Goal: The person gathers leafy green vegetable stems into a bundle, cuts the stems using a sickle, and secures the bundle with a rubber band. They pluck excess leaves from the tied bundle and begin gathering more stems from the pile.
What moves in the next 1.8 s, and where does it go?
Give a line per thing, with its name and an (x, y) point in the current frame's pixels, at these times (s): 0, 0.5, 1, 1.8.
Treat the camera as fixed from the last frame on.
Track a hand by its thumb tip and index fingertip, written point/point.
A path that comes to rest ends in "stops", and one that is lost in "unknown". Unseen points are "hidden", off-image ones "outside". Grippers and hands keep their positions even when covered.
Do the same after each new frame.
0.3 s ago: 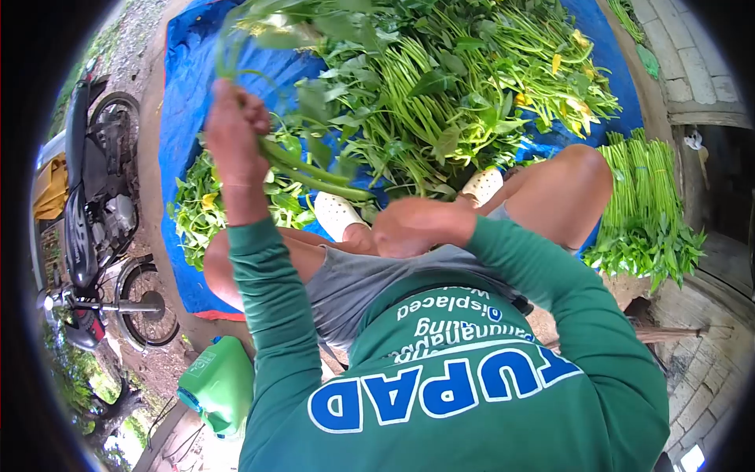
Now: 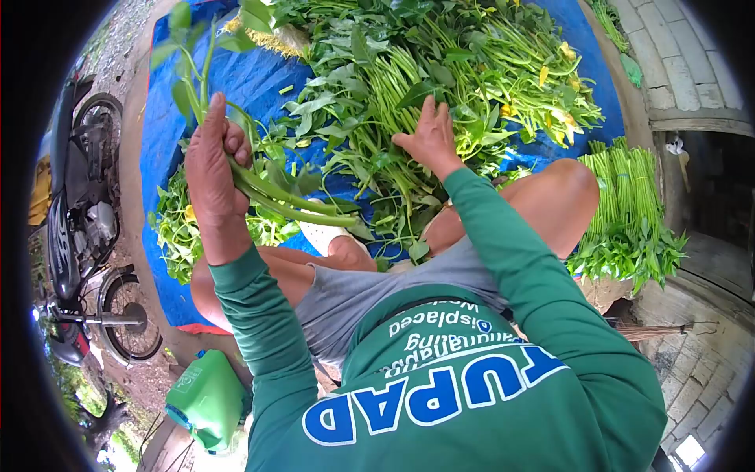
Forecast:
small bunch of long leafy green stems: (222, 147) (210, 142) (214, 139) (234, 124)
thick handful of leafy green stems: (399, 88) (388, 80) (395, 62) (383, 83)
left hand: (213, 96)/(221, 129) (211, 102)/(217, 125) (218, 92)/(223, 115) (243, 92)/(243, 115)
right hand: (394, 140)/(423, 99) (397, 128)/(425, 84) (403, 119)/(443, 74) (471, 95)/(476, 101)

